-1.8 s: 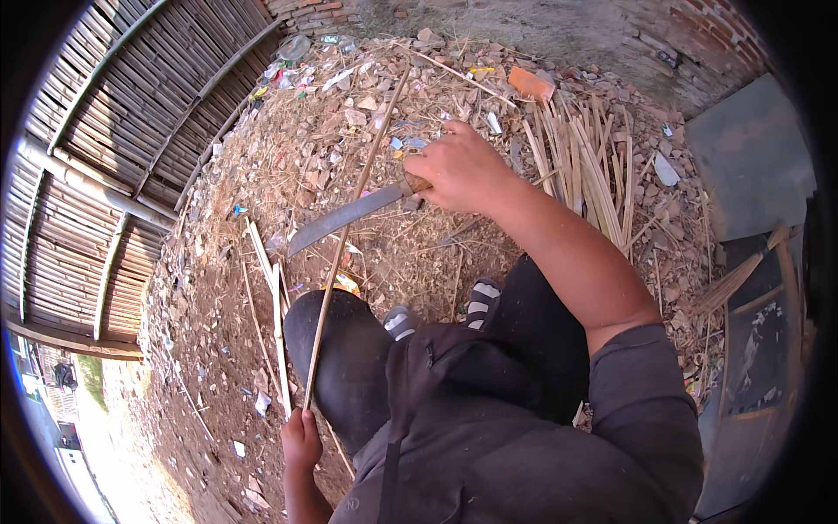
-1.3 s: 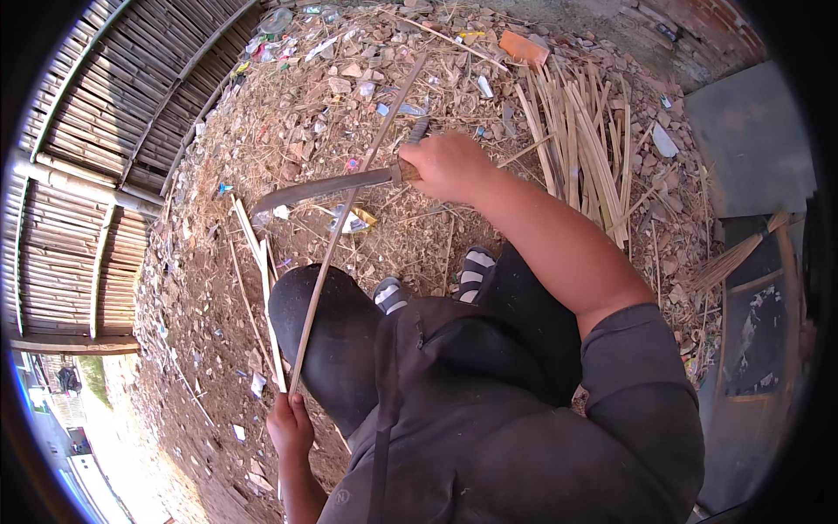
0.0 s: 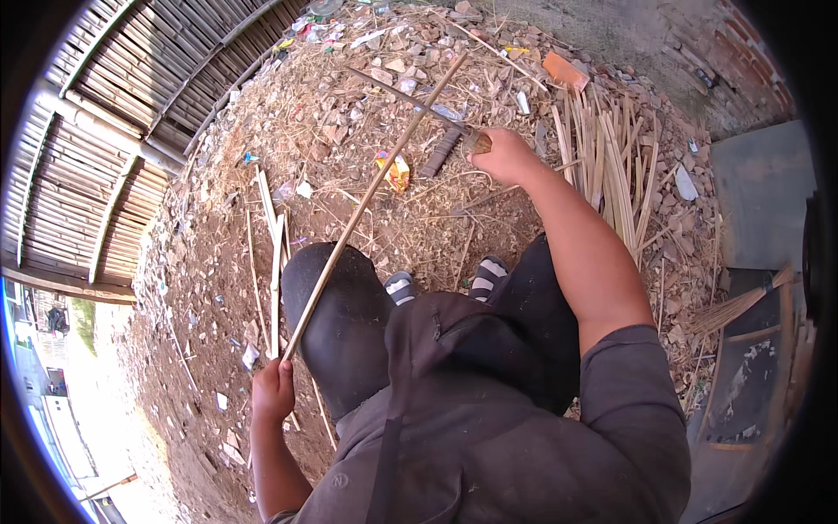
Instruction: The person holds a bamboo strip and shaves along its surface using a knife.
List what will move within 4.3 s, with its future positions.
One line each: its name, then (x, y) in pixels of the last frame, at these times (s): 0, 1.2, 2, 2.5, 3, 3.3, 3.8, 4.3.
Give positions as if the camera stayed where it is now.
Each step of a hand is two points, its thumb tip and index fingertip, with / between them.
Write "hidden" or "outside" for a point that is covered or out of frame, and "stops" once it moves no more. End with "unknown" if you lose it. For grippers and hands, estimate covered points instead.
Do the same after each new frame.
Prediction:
long bamboo strip: (351, 225) (343, 221) (374, 234) (365, 236) (371, 235) (370, 230) (364, 234) (365, 241)
long knife with wooden handle: (422, 106) (380, 167) (401, 141) (392, 162) (386, 174) (411, 130) (386, 173) (374, 197)
left hand: (286, 359)/(284, 376) (282, 359)/(281, 370) (306, 366)/(301, 382) stops
right hand: (471, 164)/(471, 151) (463, 176)/(465, 164) (467, 177)/(468, 164) (471, 180)/(474, 167) (467, 187)/(472, 175) (477, 172)/(482, 160) (462, 193)/(465, 183) (456, 195)/(462, 186)

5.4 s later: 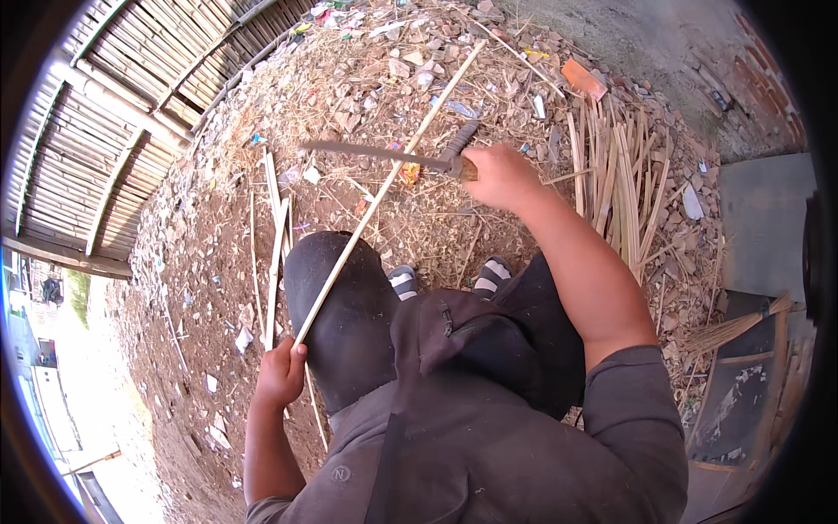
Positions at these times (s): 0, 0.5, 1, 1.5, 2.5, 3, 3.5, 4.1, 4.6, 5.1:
long bamboo strip: (368, 215) (364, 219) (367, 221) (365, 217) (364, 220) (367, 236) (363, 235) (358, 236) (357, 234) (347, 227)
long knife with wooden handle: (390, 155) (383, 193) (389, 187) (415, 139) (415, 131) (385, 189) (439, 112) (430, 114) (434, 105) (406, 118)
left hand: (303, 342)/(294, 358) (297, 349)/(288, 365) (292, 352)/(283, 369) (292, 351)/(282, 367) (287, 350)/(277, 365) (286, 364)/(277, 377) (278, 369)/(270, 381) (279, 368)/(269, 379) (276, 376)/(270, 379) (274, 368)/(272, 352)
right hand: (475, 180)/(474, 170) (470, 184)/(474, 175) (478, 181)/(477, 170) (481, 179)/(479, 169) (487, 171)/(486, 165) (478, 182)/(477, 170) (497, 166)/(500, 159) (498, 163)/(501, 153) (505, 155)/(506, 144) (468, 160)/(484, 147)

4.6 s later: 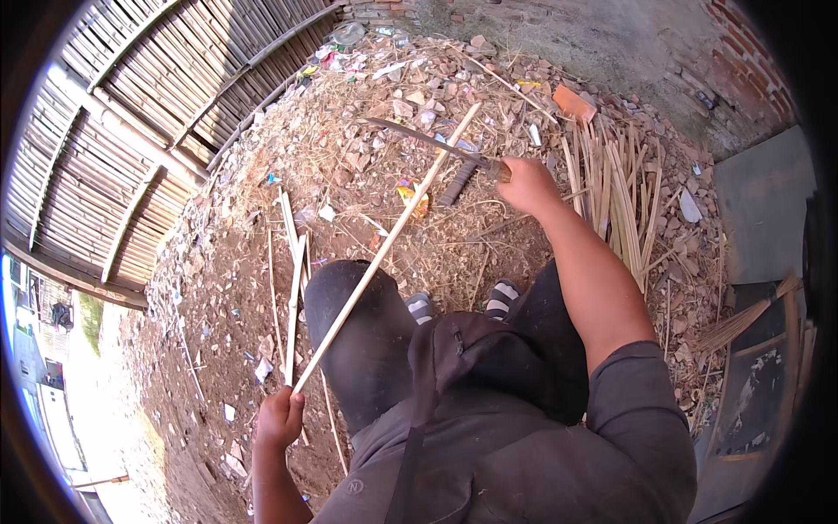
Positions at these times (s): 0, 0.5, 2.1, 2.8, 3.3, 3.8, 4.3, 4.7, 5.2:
long knife with wooden handle: (437, 144) (414, 157) (418, 185) (404, 204) (456, 145) (473, 131) (434, 158) (449, 151) (402, 207)
left hand: (300, 394)/(294, 398) (298, 385)/(296, 371) (294, 382)/(286, 398) (292, 381)/(284, 396) (291, 377)/(282, 392) (287, 379)/(279, 395) (292, 380)/(284, 396) (290, 375)/(283, 393) (285, 376)/(276, 394)
right hand: (503, 184)/(504, 174) (470, 191)/(483, 178) (486, 203)/(489, 190) (486, 212)/(484, 198) (494, 199)/(499, 191) (505, 187)/(508, 175) (489, 201)/(486, 187) (495, 198)/(495, 187) (479, 224)/(477, 212)

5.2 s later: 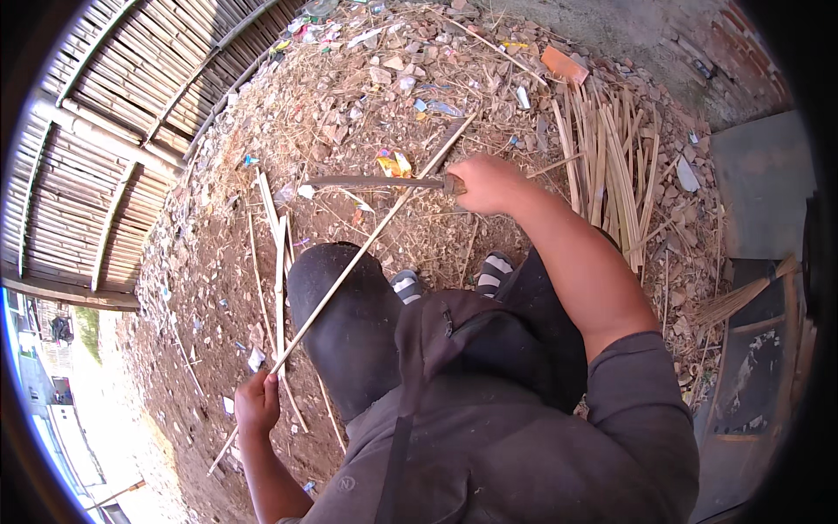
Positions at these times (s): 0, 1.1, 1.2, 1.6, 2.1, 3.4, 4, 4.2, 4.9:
long bamboo strip: (356, 258) (359, 253) (360, 254) (360, 251) (357, 247) (362, 242) (365, 242) (366, 244) (359, 240)
long knife with wooden handle: (384, 181) (379, 176) (375, 204) (378, 187) (405, 151) (422, 135) (389, 158) (439, 112) (390, 167)
left hand: (273, 371)/(267, 390) (288, 374)/(279, 388) (290, 377)/(281, 391) (294, 369)/(283, 382) (294, 367)/(285, 378) (291, 365)/(282, 374) (287, 367)/(283, 377) (289, 364)/(286, 375) (283, 368)/(285, 377)
right hand: (469, 196)/(467, 182) (463, 198)/(457, 183) (463, 196)/(456, 183) (461, 183)/(456, 172) (473, 179)/(471, 167) (489, 172)/(486, 158) (474, 178)/(473, 165) (492, 170)/(491, 156) (473, 179)/(470, 165)

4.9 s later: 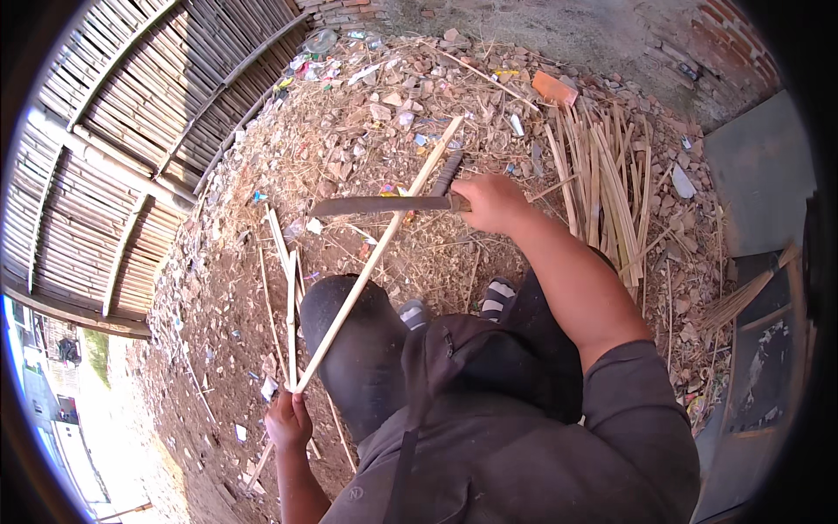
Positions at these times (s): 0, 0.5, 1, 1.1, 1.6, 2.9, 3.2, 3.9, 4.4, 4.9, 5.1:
long bamboo strip: (365, 272) (362, 276) (379, 279) (375, 278) (372, 275) (386, 271) (383, 270) (375, 265) (380, 261) stops
long knife with wooden handle: (392, 203) (432, 128) (445, 127) (420, 149) (465, 121) (399, 204) (388, 226) (389, 206) (384, 223) (388, 225) (421, 155)
left hand: (296, 393)/(298, 402) (294, 406)/(295, 419) (296, 402)/(297, 413) (296, 403)/(297, 415) (301, 407)/(300, 418) (327, 383)/(321, 387) (325, 380)/(322, 390) (319, 372)/(317, 391) stops
right hand: (469, 209)/(465, 197) (490, 175)/(495, 162) (492, 178)/(497, 170) (485, 188)/(487, 178) (504, 172)/(510, 160) (472, 218)/(470, 205) (463, 225)/(464, 210) (463, 222)/(463, 204) (463, 224)/(460, 208) (462, 226)/(467, 208) (476, 200)/(476, 187)

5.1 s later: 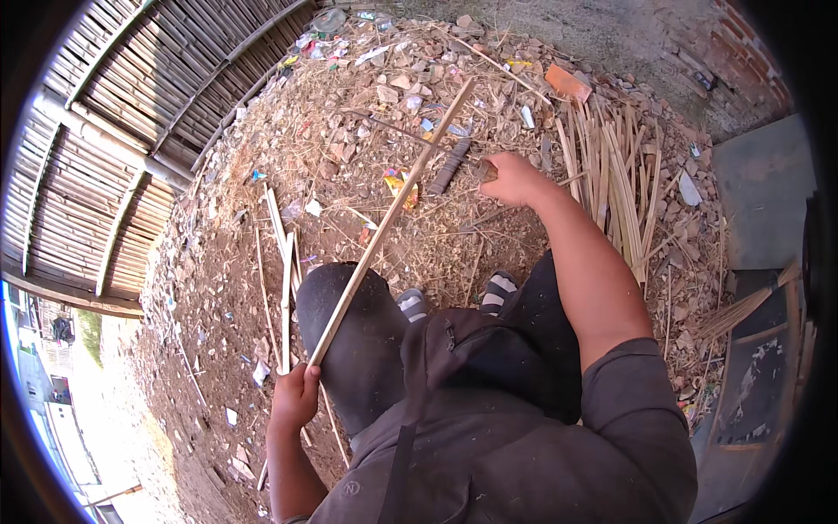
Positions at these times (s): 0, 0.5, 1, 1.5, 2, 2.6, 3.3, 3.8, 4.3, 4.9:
long knife with wooden handle: (424, 141) (409, 164) (382, 207) (382, 229) (379, 241) (413, 166) (377, 235) (377, 198) (419, 155) (413, 154)
right hand: (481, 191)/(480, 178) (473, 201)/(477, 188) (468, 213)/(466, 200) (463, 227)/(465, 208) (460, 227)/(455, 207) (471, 210)/(471, 196) (461, 219)/(455, 210) (460, 217)/(454, 206) (466, 209)/(465, 194) (474, 198)/(473, 188)

